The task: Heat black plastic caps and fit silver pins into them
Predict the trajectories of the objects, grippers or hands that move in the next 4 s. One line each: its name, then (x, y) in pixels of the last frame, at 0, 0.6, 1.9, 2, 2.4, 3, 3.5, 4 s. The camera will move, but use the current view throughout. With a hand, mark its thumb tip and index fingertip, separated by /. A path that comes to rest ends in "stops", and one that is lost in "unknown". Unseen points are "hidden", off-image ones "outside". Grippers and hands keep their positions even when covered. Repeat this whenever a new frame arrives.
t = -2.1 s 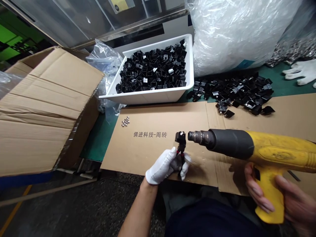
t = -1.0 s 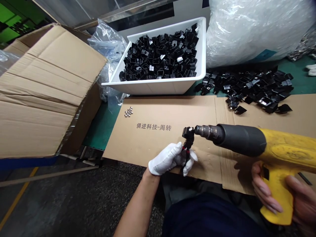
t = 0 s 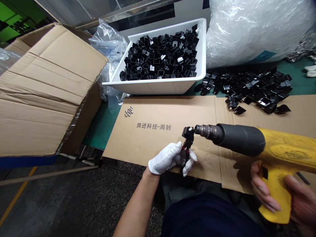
red and black pliers: (187, 150) (187, 151) (179, 143) (178, 143) (181, 145) stops
black plastic cap with silver pin: (188, 133) (189, 133) (181, 131) (179, 133) (181, 136) (181, 136) (184, 136) (186, 136)
left hand: (180, 142)/(196, 161) (181, 142)/(196, 161) (186, 141)/(187, 140) (185, 142)/(186, 139) (188, 144)/(189, 135) (188, 144)/(190, 135) (190, 144)/(191, 138) (190, 142)/(189, 143)

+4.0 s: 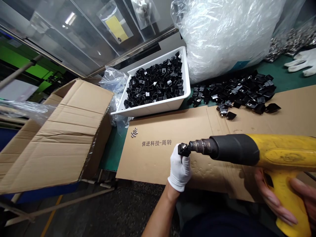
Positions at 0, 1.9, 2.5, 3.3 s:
red and black pliers: (182, 159) hidden (187, 154) (173, 148)

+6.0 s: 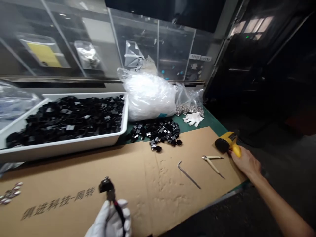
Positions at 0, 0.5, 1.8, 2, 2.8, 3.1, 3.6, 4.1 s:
red and black pliers: (116, 205) (119, 226) outside outside outside outside outside outside
black plastic cap with silver pin: (106, 185) (113, 199) (124, 231) (125, 231) stops
metal hex key: (188, 175) (188, 175) (124, 215) (123, 216) (125, 220) (127, 222) (127, 223) (126, 226)
left hand: (115, 197)/(125, 204) (113, 216)/(131, 224) outside outside outside outside outside outside
right hand: (234, 151)/(236, 147) (186, 185)/(189, 178) (132, 221)/(121, 211) (131, 223)/(121, 214) (129, 231)/(121, 216) (128, 236)/(123, 217) outside/(123, 218) outside/(120, 224)

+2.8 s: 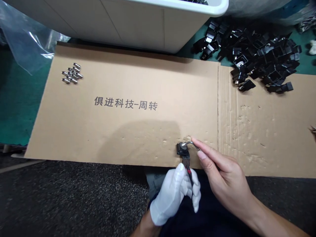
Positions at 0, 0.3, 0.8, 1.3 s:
right hand: (199, 156)/(192, 140) (197, 160)/(192, 142) (198, 161)/(196, 143) (196, 163)/(197, 150)

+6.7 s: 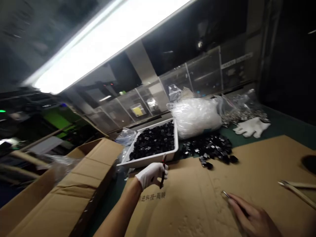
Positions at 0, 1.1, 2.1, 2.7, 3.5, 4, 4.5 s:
yellow heat gun: (310, 165) (310, 165) (310, 165) (310, 165) hidden hidden (246, 212)
red and black pliers: (163, 172) hidden (215, 202) (212, 221) (190, 214) (181, 201) (174, 198)
black plastic cap with silver pin: (209, 166) (209, 166) (224, 196) (228, 218) (200, 200) (190, 189) (184, 189)
metal hex key: (227, 196) (231, 190) (225, 183) stops
left hand: (168, 173)/(168, 169) (204, 157)/(206, 158) (216, 219)/(218, 218) (214, 235)/(207, 234) (193, 215)/(198, 217) (184, 202)/(186, 202) (178, 199)/(177, 194)
right hand: (234, 204)/(226, 197) (238, 196)/(227, 187) (227, 201)/(225, 185) (225, 225)/(218, 208) unknown

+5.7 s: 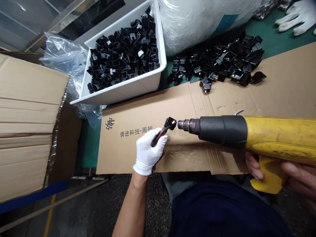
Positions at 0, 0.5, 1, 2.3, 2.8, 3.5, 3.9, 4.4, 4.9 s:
yellow heat gun: hidden hidden (262, 137) (262, 137) (262, 137) (264, 137) (270, 134) (272, 133) (274, 132)
red and black pliers: (159, 135) (160, 135) (160, 134) (160, 134) (161, 134) (161, 135) (165, 135) (167, 135) (168, 135)
black plastic cap with silver pin: (170, 123) (170, 123) (171, 123) (172, 123) (172, 122) (173, 123) (176, 121) (178, 121) (180, 119)
left hand: (165, 136)/(163, 131) (165, 136)/(163, 131) (165, 136)/(164, 131) (166, 136)/(165, 131) (166, 136)/(165, 132) (167, 136)/(165, 132) (171, 136)/(169, 132) (173, 135)/(171, 133) (174, 135)/(173, 133)

